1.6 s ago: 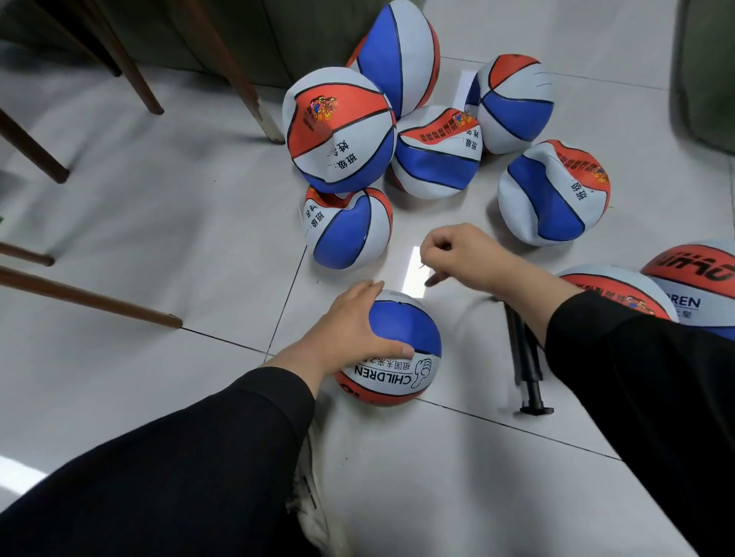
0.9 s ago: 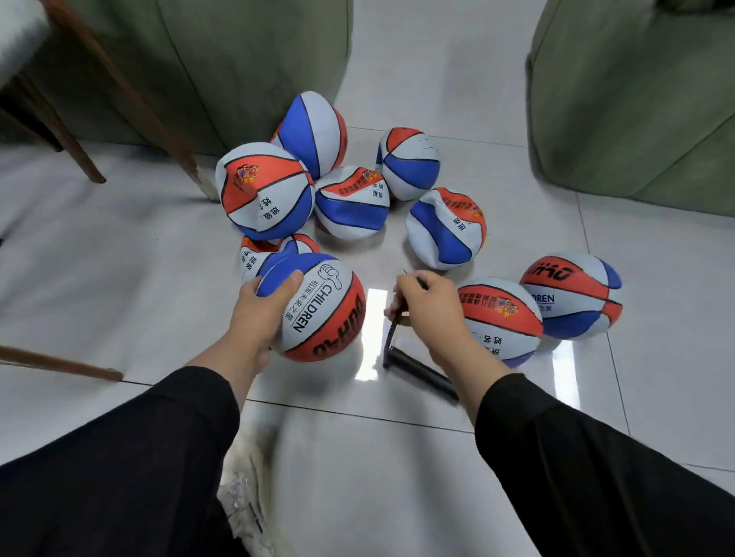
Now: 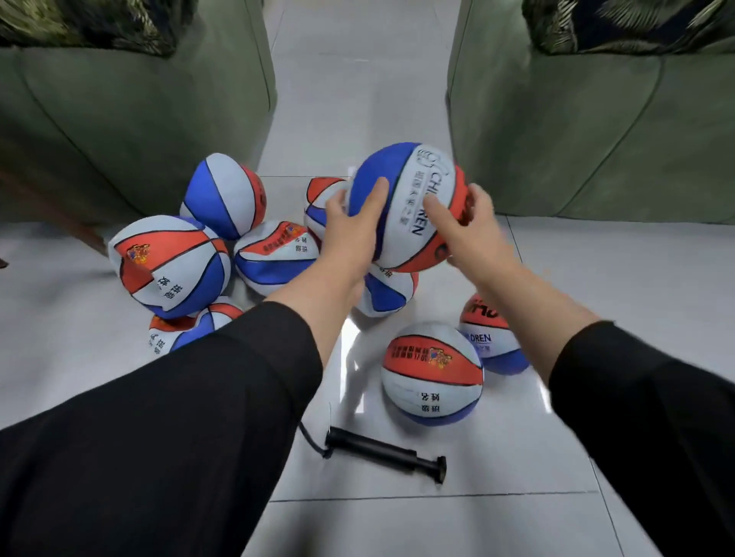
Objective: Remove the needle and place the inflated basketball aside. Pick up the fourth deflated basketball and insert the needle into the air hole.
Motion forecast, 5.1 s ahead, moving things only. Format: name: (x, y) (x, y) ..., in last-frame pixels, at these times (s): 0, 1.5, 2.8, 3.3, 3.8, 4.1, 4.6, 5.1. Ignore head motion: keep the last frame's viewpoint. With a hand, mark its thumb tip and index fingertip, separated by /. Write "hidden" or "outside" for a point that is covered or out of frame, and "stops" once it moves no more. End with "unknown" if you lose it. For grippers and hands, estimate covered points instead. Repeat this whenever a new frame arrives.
red, white and blue basketball: (408, 207) (441, 250) (425, 259) stops
red, white and blue basketball: (385, 287) (354, 287) (172, 318) (180, 404) (254, 434) (273, 427) (289, 424) (298, 423)
black hand pump with hose and needle: (379, 451) (379, 451) (379, 451) (367, 447) (383, 475) (387, 467) (396, 462) (395, 468)
left hand: (383, 177)/(354, 188) (350, 290)/(341, 274) (126, 308)/(137, 269) (175, 380)/(132, 333) (257, 417)/(251, 362) (264, 405)/(258, 374) (262, 390)/(254, 384) (318, 424)/(275, 376)
right hand: (426, 195)/(454, 184) (437, 244)/(448, 215) (226, 272)/(234, 288) (263, 349)/(300, 327) (310, 370)/(308, 378) (324, 370)/(321, 374) (324, 368)/(320, 376) (332, 371)/(323, 384)

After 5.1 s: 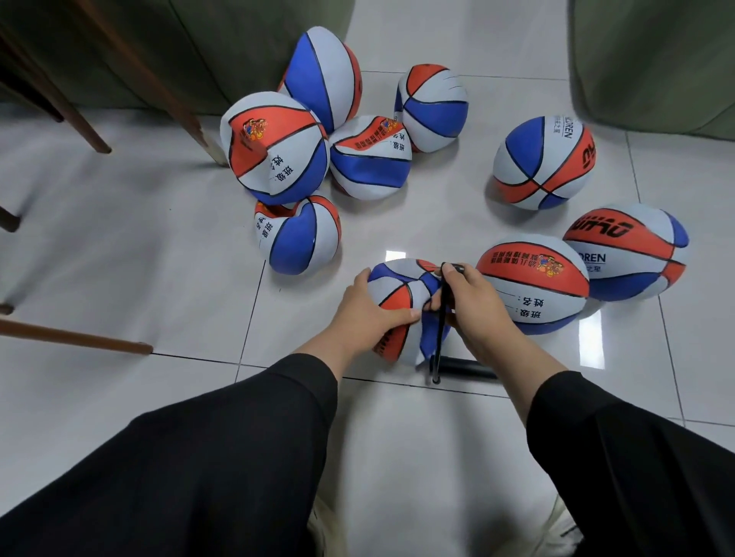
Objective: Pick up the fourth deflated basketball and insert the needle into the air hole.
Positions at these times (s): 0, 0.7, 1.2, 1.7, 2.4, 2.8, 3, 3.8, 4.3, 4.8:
red, white and blue basketball: (402, 310) (396, 292) (382, 287) (398, 305) (383, 313) stops
black hand pump with hose and needle: (475, 369) (476, 368) (473, 364) (470, 362) (473, 373) (476, 379) (478, 376) (478, 380) (477, 380) (467, 381)
left hand: (425, 312)/(374, 268) (416, 317)/(369, 262) (404, 311)/(358, 255) (389, 286)/(373, 285) (370, 330)/(346, 283) (385, 340)/(384, 271) (396, 327)/(379, 267) (395, 319)/(370, 263) (395, 320)/(371, 263) (399, 318)/(380, 270)
right hand: (444, 264)/(430, 277) (455, 265)/(443, 276) (455, 263)/(443, 270) (444, 266)/(432, 274) (431, 280)/(421, 290) (431, 281)/(423, 294) (430, 276)/(426, 289) (419, 289)/(418, 303) (411, 290)/(415, 299) (405, 307)/(415, 304)

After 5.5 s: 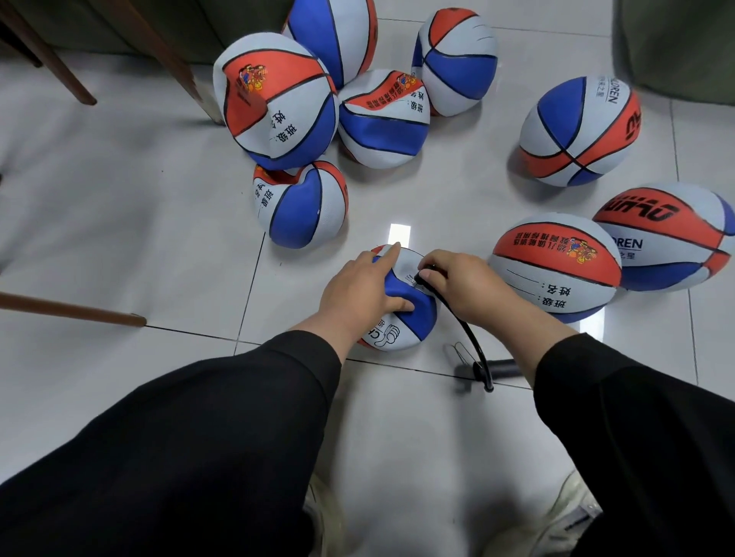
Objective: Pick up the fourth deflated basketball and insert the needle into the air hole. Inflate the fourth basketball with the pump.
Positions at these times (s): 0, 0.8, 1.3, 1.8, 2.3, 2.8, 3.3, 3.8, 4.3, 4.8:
red, white and blue basketball: (392, 299) (393, 297) (388, 299) (398, 305) (399, 313) (399, 331) stops
black hand pump with hose and needle: (505, 369) (501, 369) (512, 373) (534, 378) (541, 380) (493, 365) (475, 408) (448, 373) (460, 301) (480, 311)
left hand: (412, 301)/(393, 240) (411, 298)/(394, 238) (398, 305)/(378, 259) (414, 300)/(407, 263) (430, 308)/(420, 288) (475, 328)/(495, 362) (423, 290)/(436, 309) (413, 248)/(415, 268) (413, 215)/(409, 219) (468, 242)/(463, 247)
right hand: (425, 269)/(422, 271) (412, 276)/(410, 282) (429, 266)/(420, 268) (532, 341)/(512, 332) (537, 387)/(534, 375) (513, 374)/(509, 364) (568, 492)/(513, 403) (500, 426)/(529, 410) (554, 312)/(535, 345) (566, 335)/(503, 376)

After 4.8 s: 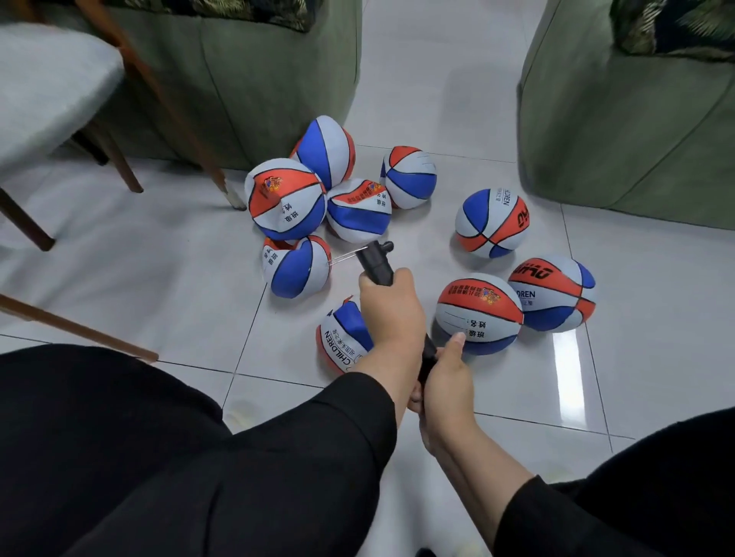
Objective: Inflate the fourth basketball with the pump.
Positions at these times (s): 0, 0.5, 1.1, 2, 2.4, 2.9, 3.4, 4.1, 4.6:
black hand pump with hose and needle: (402, 312) (383, 297) (380, 299) (380, 298) (399, 307) (407, 310) (378, 295) (380, 301) (402, 310)
left hand: (398, 277)/(395, 280) (364, 252)/(365, 256) (364, 257)/(366, 262) (359, 256)/(360, 260) (388, 274)/(389, 278) (396, 278)/(393, 279) (360, 250)/(359, 255) (359, 252)/(358, 260) (390, 268)/(389, 270)
right hand: (456, 331)/(422, 359) (460, 332)/(417, 356) (440, 320)/(424, 357) (460, 330)/(421, 355) (452, 318)/(422, 356) (470, 324)/(427, 345) (465, 330)/(425, 355) (470, 342)/(433, 367) (464, 331)/(427, 356)

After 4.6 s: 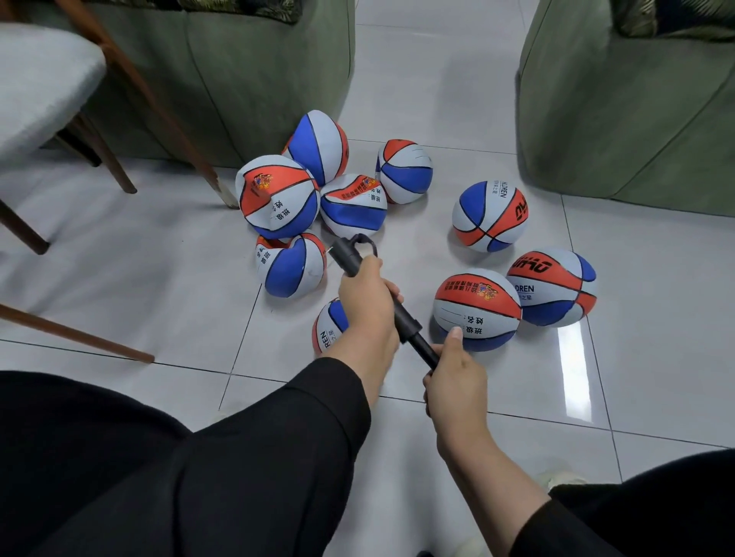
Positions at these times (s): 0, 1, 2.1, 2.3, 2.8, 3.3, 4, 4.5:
black hand pump with hose and needle: (393, 309) (383, 304) (387, 311) (397, 321) (371, 298) (389, 310) (366, 303) (390, 317)
left hand: (380, 265)/(380, 268) (367, 254)/(367, 262) (372, 259)/(370, 270) (388, 282)/(387, 288) (357, 249)/(356, 259) (376, 263)/(378, 274) (351, 251)/(349, 259) (383, 282)/(384, 295)
right hand: (456, 329)/(420, 355) (466, 331)/(429, 355) (469, 336)/(429, 353) (462, 326)/(424, 348) (450, 321)/(419, 358) (466, 322)/(429, 337) (449, 324)/(423, 363) (448, 313)/(416, 339)

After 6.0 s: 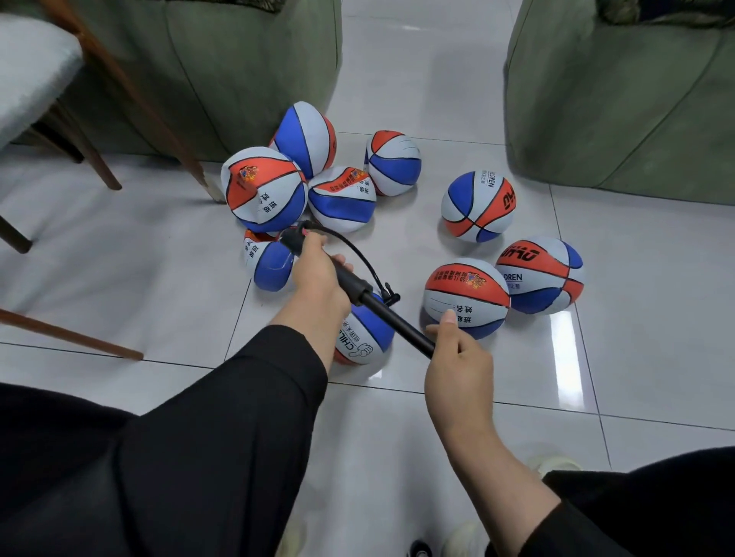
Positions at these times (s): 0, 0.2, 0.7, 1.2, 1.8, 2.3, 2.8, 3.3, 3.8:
black hand pump with hose and needle: (355, 288) (374, 299) (377, 298) (382, 299) (357, 285) (383, 299) (355, 283) (385, 296) (350, 288)
left hand: (335, 237)/(335, 247) (361, 255)/(360, 266) (359, 252)/(361, 262) (370, 257)/(371, 268) (334, 234)/(334, 242) (376, 262)/(378, 273) (330, 227)/(333, 238) (377, 257)/(380, 264) (331, 233)/(330, 244)
right hand: (451, 311)/(420, 334) (454, 304)/(421, 330) (434, 296)/(408, 335) (448, 297)/(417, 324) (447, 304)/(423, 338) (443, 295)/(407, 324) (452, 305)/(418, 332) (448, 298)/(412, 322) (442, 305)/(418, 342)

